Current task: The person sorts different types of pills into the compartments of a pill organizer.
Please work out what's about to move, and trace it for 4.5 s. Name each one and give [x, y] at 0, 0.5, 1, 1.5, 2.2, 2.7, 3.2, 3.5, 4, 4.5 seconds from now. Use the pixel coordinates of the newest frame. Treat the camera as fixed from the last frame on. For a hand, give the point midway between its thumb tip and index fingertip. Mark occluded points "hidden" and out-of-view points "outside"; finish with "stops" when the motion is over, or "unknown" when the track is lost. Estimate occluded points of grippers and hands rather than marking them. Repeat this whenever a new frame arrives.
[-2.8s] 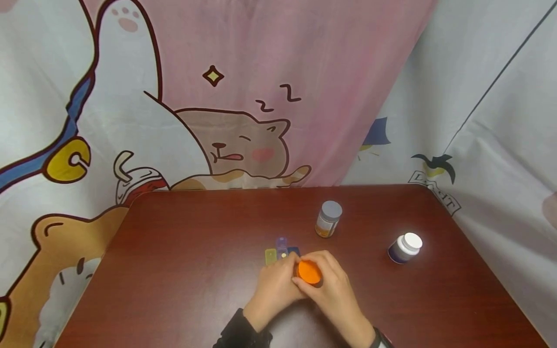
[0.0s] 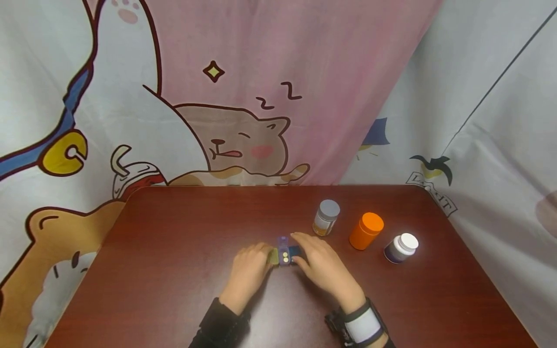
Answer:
three-color pill organizer: [285, 255] [282, 256] [281, 256] [281, 255] [278, 255] [276, 254] [284, 253] [285, 253] [284, 253] [273, 255]
right hand: [291, 250] [281, 250] [281, 264] [281, 273] [276, 265] [276, 263] [272, 264] [269, 263] [270, 265] [275, 259]

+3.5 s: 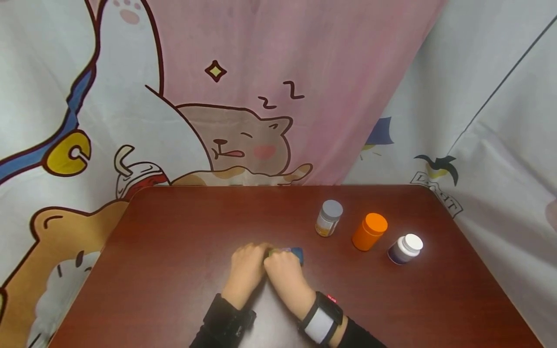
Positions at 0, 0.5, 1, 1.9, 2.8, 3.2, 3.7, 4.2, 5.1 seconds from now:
three-color pill organizer: [287, 253] [286, 254] [275, 255] [287, 255] stops
gray labeled pill bottle: [328, 221] [328, 221] [328, 221] [328, 221] [327, 226] [327, 249] [306, 285] [300, 288] [299, 291]
gray bottle cap with orange inside: [332, 208] [332, 208] [332, 208] [332, 208] [331, 214] [331, 237] [310, 279] [303, 285] [303, 289]
left hand: [268, 257] [269, 259] [271, 259] [272, 257] [275, 257] [283, 250] [312, 287] [312, 295] [308, 299]
right hand: [271, 264] [272, 265] [277, 260] [317, 212] [328, 215] [326, 238] [304, 283] [295, 291] [294, 297]

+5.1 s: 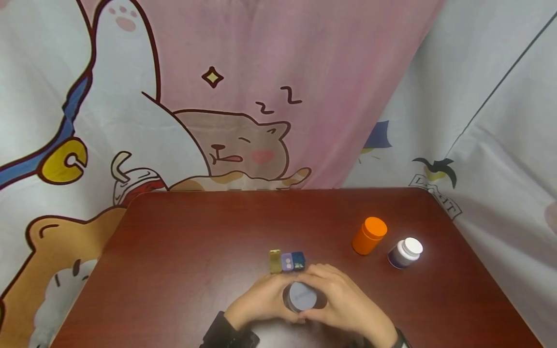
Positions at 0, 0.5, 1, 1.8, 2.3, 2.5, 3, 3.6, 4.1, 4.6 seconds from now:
right hand: [294, 304] [295, 305] [297, 304] [305, 308] [295, 302] [298, 300] [301, 299] [316, 309] [306, 305] [292, 303]

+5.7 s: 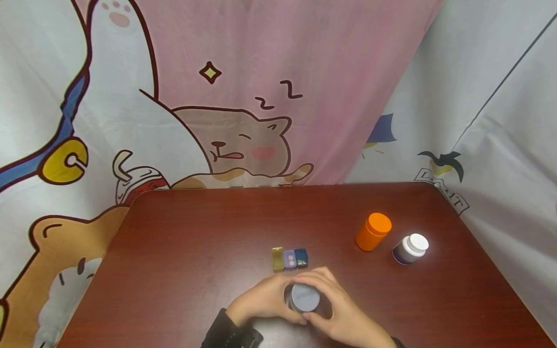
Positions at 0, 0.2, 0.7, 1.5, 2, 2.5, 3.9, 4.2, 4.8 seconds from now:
gray labeled pill bottle: [301, 299] [301, 299] [301, 299] [302, 299] [302, 299] [302, 299] [304, 298] [312, 284] [305, 257]
gray bottle cap with orange inside: [305, 297] [305, 297] [318, 298] [367, 299] [374, 297] [377, 299] stops
left hand: [309, 309] [309, 309] [309, 311] [310, 310] [303, 306] [284, 289] [276, 262] stops
right hand: [297, 302] [298, 303] [314, 302] [366, 309] [377, 306] [375, 305] [301, 304] [309, 290] [302, 260]

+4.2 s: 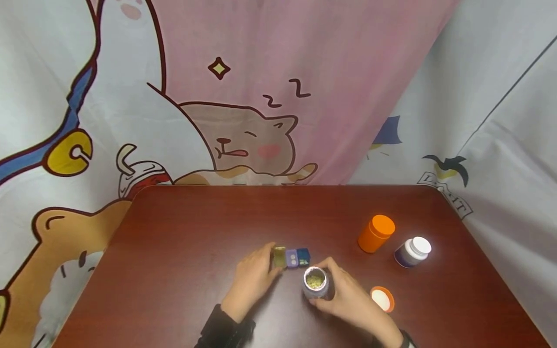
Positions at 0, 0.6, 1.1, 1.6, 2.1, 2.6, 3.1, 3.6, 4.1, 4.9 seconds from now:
three-color pill organizer: [292, 258] [286, 257] [281, 257] [280, 257] stops
gray labeled pill bottle: [315, 284] [308, 257] [301, 252] [298, 253] [295, 252] stops
right hand: [312, 290] [305, 260] [298, 253] [298, 254] [297, 251] stops

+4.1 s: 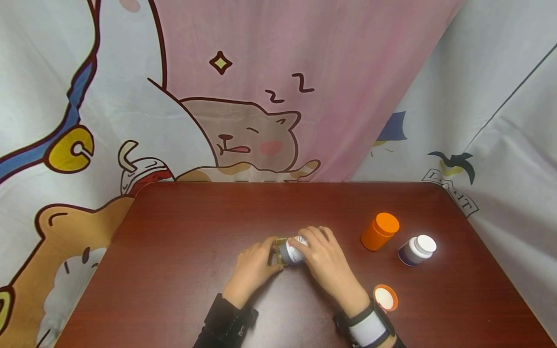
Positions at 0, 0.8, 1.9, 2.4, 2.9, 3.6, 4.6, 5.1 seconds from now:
three-color pill organizer: [278, 255] [278, 255] [277, 255] [277, 255] [277, 256] [281, 255] [294, 257] [295, 257]
gray labeled pill bottle: [294, 250] [293, 251] [292, 251] [293, 250] [293, 251] [301, 251] [306, 306] [306, 302]
right hand: [297, 248] [296, 249] [296, 250] [297, 249] [297, 249] [303, 252] [308, 313] [306, 311]

